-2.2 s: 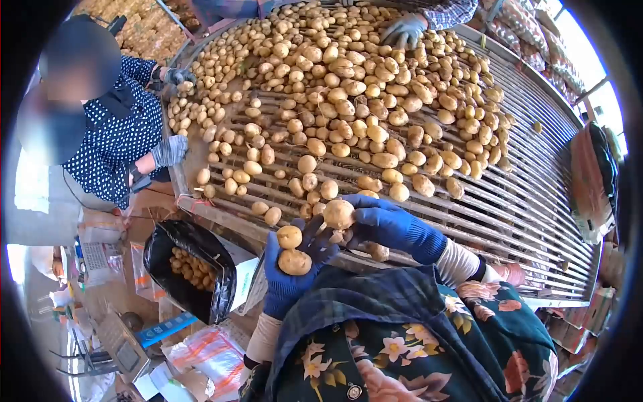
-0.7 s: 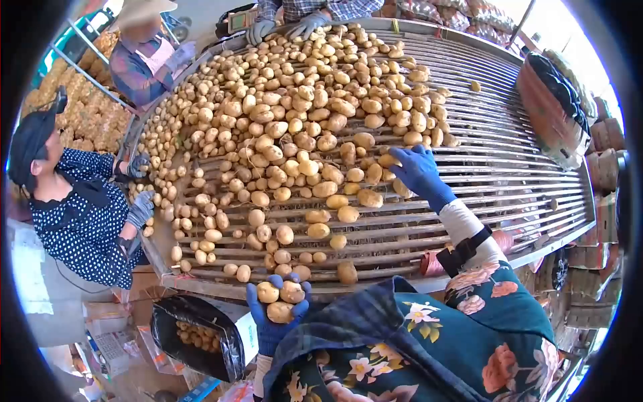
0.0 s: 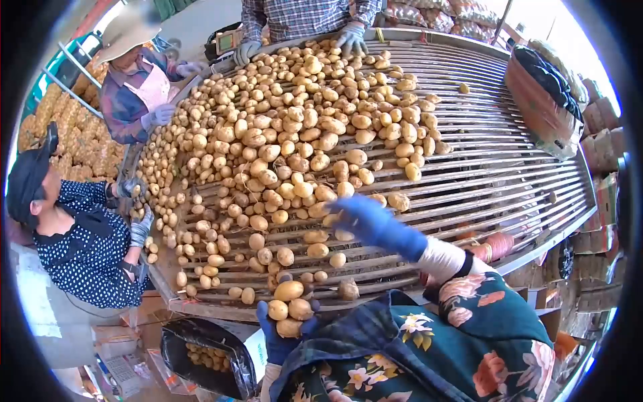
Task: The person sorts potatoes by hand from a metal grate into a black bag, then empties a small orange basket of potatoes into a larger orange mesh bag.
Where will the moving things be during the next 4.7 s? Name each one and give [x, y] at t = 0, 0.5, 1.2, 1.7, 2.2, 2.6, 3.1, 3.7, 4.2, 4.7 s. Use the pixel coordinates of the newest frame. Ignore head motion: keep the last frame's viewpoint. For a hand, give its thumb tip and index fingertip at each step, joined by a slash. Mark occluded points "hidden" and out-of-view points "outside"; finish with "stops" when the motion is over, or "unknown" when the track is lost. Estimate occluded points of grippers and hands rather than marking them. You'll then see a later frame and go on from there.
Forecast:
large handful of potatoes: [289, 308] [282, 303] [272, 297] [259, 298] [249, 318] [237, 334] [205, 354] [209, 384] hidden hidden
left hand: [251, 299]/[292, 283] [247, 295]/[281, 275] [235, 288]/[270, 262] [219, 300]/[243, 269] [211, 324]/[224, 294] [210, 344]/[217, 312] [187, 364]/[189, 340] [198, 395]/[198, 377] [203, 371]/[215, 363] [187, 354]/[196, 346]
right hand: [334, 227]/[326, 209] [400, 135]/[390, 117] [340, 185]/[333, 173] [288, 279]/[267, 258] [265, 298]/[254, 269] [246, 346]/[230, 346] [222, 313]/[228, 311] [253, 325]/[239, 324] stops

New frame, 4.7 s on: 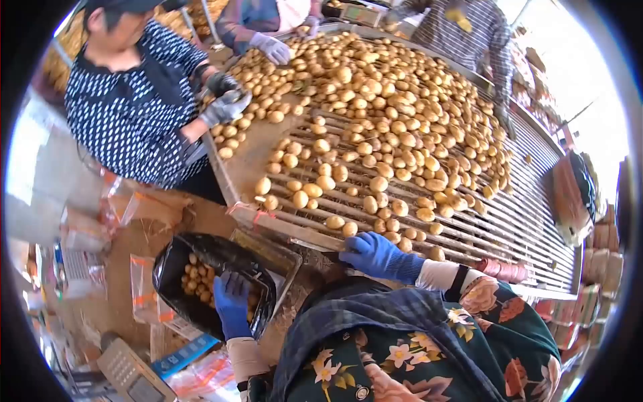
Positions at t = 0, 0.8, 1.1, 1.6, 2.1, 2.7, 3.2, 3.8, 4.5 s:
red rolled bundle of mesh bags: [501, 270] [501, 270] [501, 270] [517, 236] [507, 191] [460, 127] [405, 95] [415, 118] [438, 194]
left hand: [213, 278]/[227, 272] [318, 202]/[313, 201] [320, 202]/[315, 202] [319, 204]/[314, 204] [319, 205]/[314, 205] [325, 206]/[317, 204] stops
right hand: [354, 261]/[343, 256] [446, 194]/[456, 175] [491, 233]/[491, 218] [517, 247]/[522, 243] [510, 185]/[513, 180] [448, 140]/[446, 132] [383, 109]/[382, 105] [413, 126]/[410, 106] [431, 189]/[437, 166]

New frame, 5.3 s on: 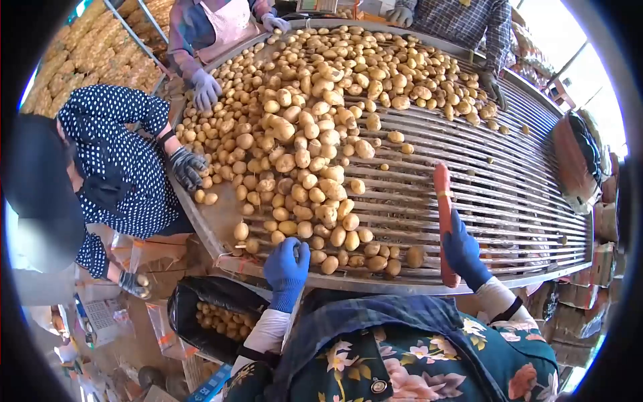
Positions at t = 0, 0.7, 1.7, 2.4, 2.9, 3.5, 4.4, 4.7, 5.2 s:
red rolled bundle of mesh bags: [445, 223] [424, 198] [453, 199] stops
single yellow potato: hidden hidden hidden [309, 226] [293, 236] [276, 248] stops
left hand: [306, 244]/[298, 245] [320, 255]/[311, 243] [299, 206]/[289, 187] [304, 209]/[317, 218] [292, 204]/[312, 189] [260, 230]/[273, 237] [251, 231]/[270, 235] stops
right hand: [445, 234]/[450, 207] [426, 210]/[433, 187] [321, 159]/[315, 143] [326, 98]/[324, 87] [326, 173]/[321, 150] [307, 121]/[311, 105] [335, 136]/[326, 126] [300, 105]/[284, 101] [291, 117]/[284, 103]

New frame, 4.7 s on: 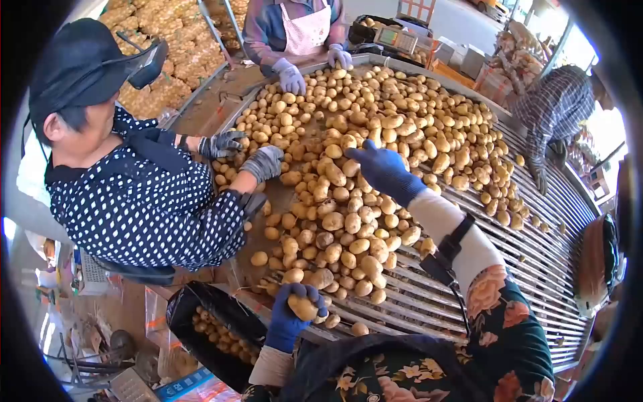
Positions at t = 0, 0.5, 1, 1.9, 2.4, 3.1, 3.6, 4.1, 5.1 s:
single yellow potato: [302, 307] [302, 306] [306, 306] [253, 368] [201, 360] hidden hidden hidden hidden
handful of three potatoes: hidden [354, 166] [390, 252] [355, 342] [319, 340] [234, 370] [211, 373] hidden hidden
left hand: [283, 283]/[300, 294] [281, 283]/[299, 293] [277, 290]/[300, 285] [232, 372]/[240, 352] [190, 358]/[193, 351] [216, 362]/[240, 354] [218, 374]/[208, 360] [213, 352]/[221, 348] [290, 359]/[294, 357]
right hand: [366, 165]/[351, 154] [354, 174]/[350, 156] [421, 223]/[377, 229] [364, 311]/[335, 329] [322, 319]/[309, 333] [226, 379]/[225, 360] [321, 351]/[306, 336] [320, 353]/[305, 338] [420, 363]/[428, 355]

